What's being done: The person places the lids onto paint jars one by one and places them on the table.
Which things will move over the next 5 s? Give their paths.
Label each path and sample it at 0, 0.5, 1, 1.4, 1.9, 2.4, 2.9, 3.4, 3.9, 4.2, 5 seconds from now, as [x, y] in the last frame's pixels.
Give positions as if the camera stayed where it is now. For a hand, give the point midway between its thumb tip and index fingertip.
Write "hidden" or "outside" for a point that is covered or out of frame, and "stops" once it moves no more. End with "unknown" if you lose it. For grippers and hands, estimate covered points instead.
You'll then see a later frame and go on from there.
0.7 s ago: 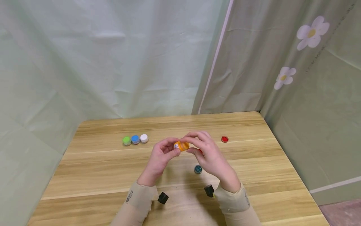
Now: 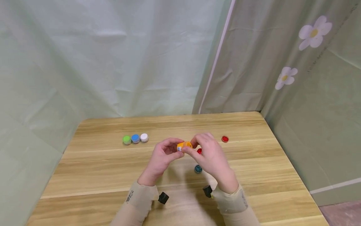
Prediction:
right hand: [181, 150] [183, 141] [181, 147] [181, 149] [184, 152] [184, 143] [180, 148] [182, 150] [183, 150] [179, 148] [180, 152]

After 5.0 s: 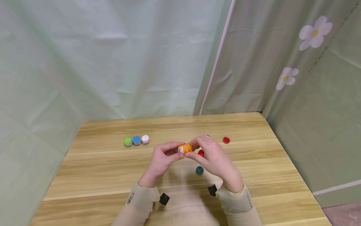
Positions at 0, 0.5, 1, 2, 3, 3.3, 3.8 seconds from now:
orange paint jar: [183, 149] [183, 150] [188, 152] [161, 138] [154, 139] stops
orange jar lid: [189, 148] [189, 149] [194, 152] [161, 135] [154, 136] stops
left hand: [179, 150] [179, 150] [182, 153] [158, 137] [149, 137] [148, 137] [149, 134]
right hand: [181, 153] [181, 153] [187, 146] [196, 137] [204, 144] [206, 143] [212, 144]

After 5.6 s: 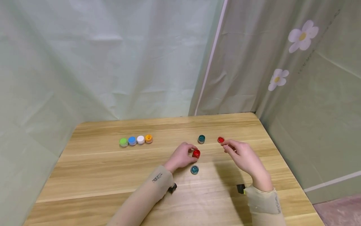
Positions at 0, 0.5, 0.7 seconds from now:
red paint jar: [196, 154] [190, 150] [185, 144]
left hand: [192, 155] [187, 152] [181, 146]

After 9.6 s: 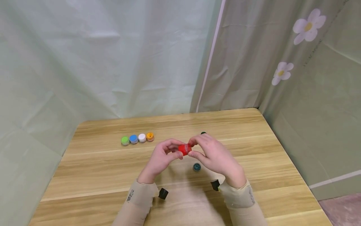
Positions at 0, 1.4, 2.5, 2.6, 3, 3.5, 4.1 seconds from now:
red paint jar: [183, 149] [183, 149] [165, 133] [163, 131] [160, 135] [157, 137] [156, 137]
red jar lid: [188, 148] [190, 147] [165, 129] [163, 129] [160, 132] [157, 135] [156, 134]
left hand: [178, 149] [179, 149] [161, 131] [159, 130] [155, 134] [152, 135] [176, 133]
right hand: [182, 151] [182, 150] [201, 134] [201, 134] [198, 137] [195, 139] [203, 137]

